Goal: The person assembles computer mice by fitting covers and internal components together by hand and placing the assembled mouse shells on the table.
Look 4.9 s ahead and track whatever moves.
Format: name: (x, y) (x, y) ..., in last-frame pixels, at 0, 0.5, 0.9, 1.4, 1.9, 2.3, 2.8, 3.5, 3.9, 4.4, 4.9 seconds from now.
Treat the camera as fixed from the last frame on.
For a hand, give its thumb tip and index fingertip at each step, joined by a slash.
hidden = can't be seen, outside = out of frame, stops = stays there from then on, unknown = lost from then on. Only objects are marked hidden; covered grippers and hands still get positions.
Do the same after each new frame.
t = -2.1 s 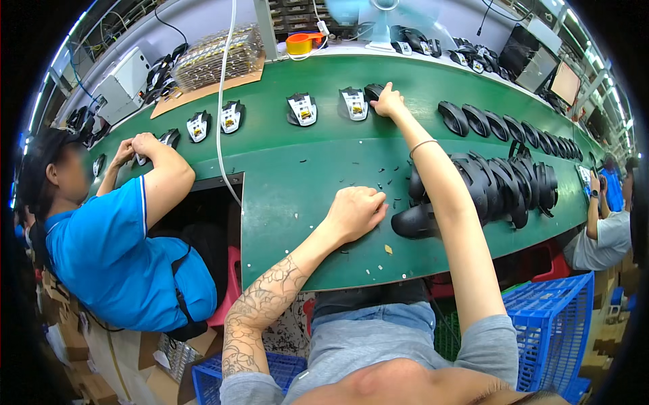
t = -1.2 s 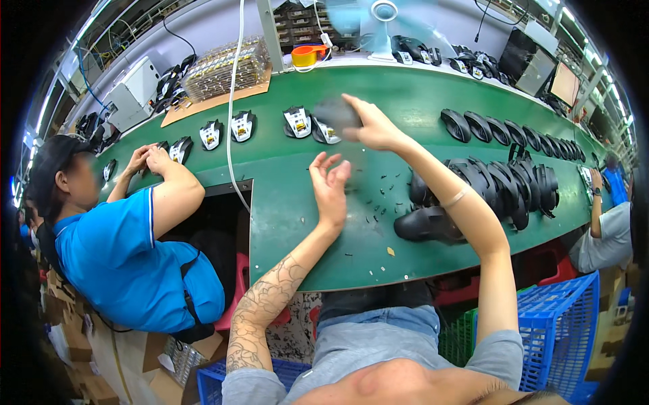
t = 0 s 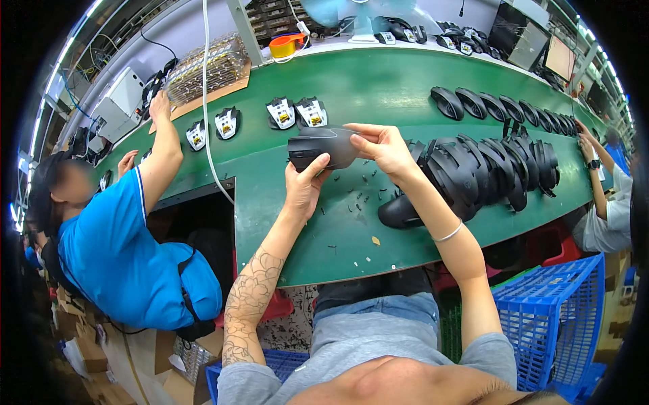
black computer mouse: (323, 148) (328, 149) (323, 153) (320, 136) (360, 103) (377, 107) stops
black mouse top cover: (402, 167) (402, 167) (402, 167) (402, 167) (402, 167) (406, 173) (409, 172) (329, 127) (328, 142) (328, 150) (336, 152)
left hand: (324, 155)/(321, 142) (289, 146)/(314, 140) (286, 146)/(317, 143) (290, 147)/(325, 144) (357, 175)/(361, 166) (361, 178)/(363, 174) (352, 171)/(358, 173) (355, 169)/(343, 155) (333, 159)/(331, 158) (331, 157)/(330, 155) (331, 157)/(333, 163)
right hand: (350, 137)/(343, 127) (350, 135)/(346, 126) (329, 172)/(313, 140) (328, 155)/(309, 144) (353, 131)/(356, 99) (417, 177)/(398, 146) (414, 172)/(401, 159) (342, 126)/(335, 119) (346, 131)/(348, 115) (346, 156)/(323, 140) (347, 160)/(329, 137)

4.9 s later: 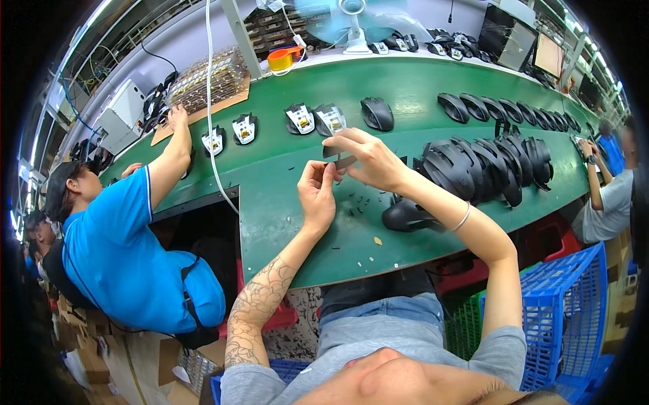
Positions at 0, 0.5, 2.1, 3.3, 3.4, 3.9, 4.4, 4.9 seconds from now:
black mouse top cover: (339, 155) (333, 158) (338, 114) (294, 149) (299, 151) (310, 154) (315, 150) (325, 150)
left hand: (332, 163)/(333, 169) (313, 160)/(323, 169) (297, 157)/(333, 157) (301, 156)/(318, 162) (310, 155)/(321, 162) (318, 158)/(316, 148) (333, 165)/(312, 145) (293, 152)/(314, 145)
right hand: (347, 165)/(329, 144) (342, 175)/(332, 158) (324, 125)/(336, 106) (324, 151)/(310, 100) (331, 157)/(308, 108) (332, 150)/(334, 113) (347, 136)/(338, 126) (348, 131)/(340, 130)

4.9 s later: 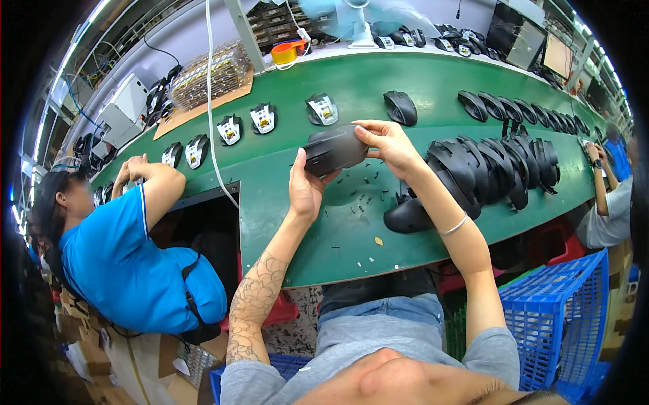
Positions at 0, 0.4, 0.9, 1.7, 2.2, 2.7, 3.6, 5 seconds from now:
black mouse top cover: (336, 149) (334, 149) (322, 159) (368, 116) (367, 115) (369, 111) (369, 108) (393, 110)
black mouse top cover: (408, 216) (408, 216) (408, 216) (408, 216) (408, 216) (408, 216) (404, 214) (313, 129)
left hand: (301, 148)/(322, 141) (298, 151)/(317, 143) (296, 153)/(323, 150) (295, 149)/(329, 146) (297, 150)/(332, 149) (391, 231)/(400, 185) (389, 227)/(396, 201) (323, 158)/(318, 154)
right hand: (356, 127)/(348, 126) (337, 163)/(335, 119) (344, 169)/(319, 155) (365, 113)/(361, 101) (372, 114)/(363, 104) (376, 118)/(369, 97) (379, 114)/(370, 95) (309, 134)/(307, 108)

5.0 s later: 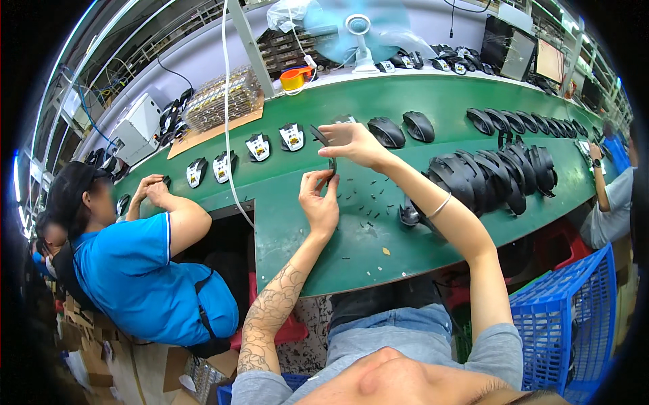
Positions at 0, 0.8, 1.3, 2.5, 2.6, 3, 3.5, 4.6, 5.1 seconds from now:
black mouse top cover: (327, 150) (331, 170) (331, 173) (324, 176) (323, 177) (354, 132) (358, 113) (359, 123) (350, 125)
left hand: (336, 176)/(331, 173) (313, 172)/(325, 172) (311, 173)/(324, 174) (311, 175)/(318, 173) (308, 173)/(314, 172) (341, 177)/(338, 182) (378, 213)/(373, 206) (379, 215)/(373, 208) (354, 179)/(359, 181)
right hand: (322, 154)/(319, 131) (336, 178)/(325, 157) (336, 185)/(326, 151) (338, 186)/(322, 161) (339, 185)/(323, 163) (358, 150)/(360, 115) (351, 116)/(361, 105) (349, 132)/(363, 107) (355, 139)/(342, 109)

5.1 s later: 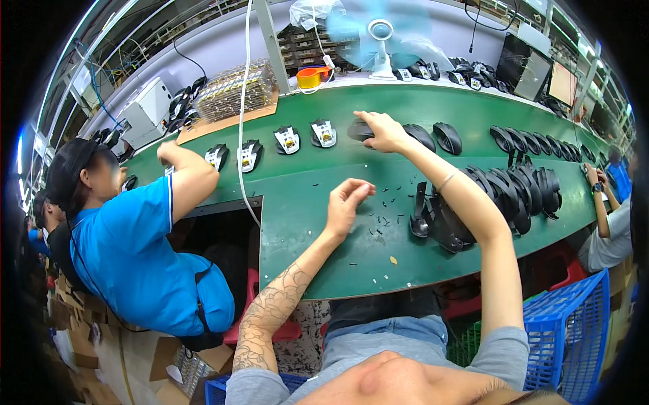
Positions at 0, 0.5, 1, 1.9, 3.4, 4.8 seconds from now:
black mouse top cover: (364, 130) (352, 177) (354, 174) (352, 177) (355, 164) (395, 156)
left hand: (366, 185)/(371, 187) (343, 176)/(348, 169) (339, 180)/(340, 170) (315, 170)/(337, 170) (309, 175)/(340, 168) (312, 175)/(342, 169)
right hand: (368, 145)/(358, 113) (362, 196)/(343, 146) (371, 168)/(366, 152) (367, 167)/(363, 157) (376, 155)/(365, 165) (400, 153)/(412, 149)

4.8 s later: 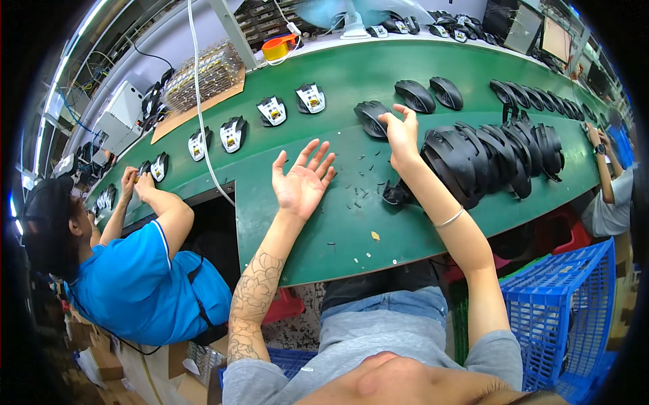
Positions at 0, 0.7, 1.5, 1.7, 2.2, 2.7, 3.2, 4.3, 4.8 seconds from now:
black mouse top cover: (374, 118) (372, 113) (388, 103) stops
black mouse top cover: (396, 194) (396, 194) (396, 194) (396, 194) (400, 196) (378, 190) (315, 139) (330, 148) (329, 157)
left hand: (283, 152)/(316, 140) (287, 151)/(319, 143) (294, 152)/(324, 143) (363, 191)/(368, 176) (397, 235)/(408, 212) (380, 198)/(386, 189) (308, 148)/(293, 135) (331, 158)/(330, 146) (315, 161)/(324, 157)
right hand: (380, 115)/(395, 109) (374, 120)/(378, 114) (359, 127)/(373, 112) (362, 124)/(379, 109) (363, 119)/(365, 108) (373, 113)/(368, 97) (338, 142)/(340, 118) (339, 155)/(334, 125) (332, 168)/(323, 144)

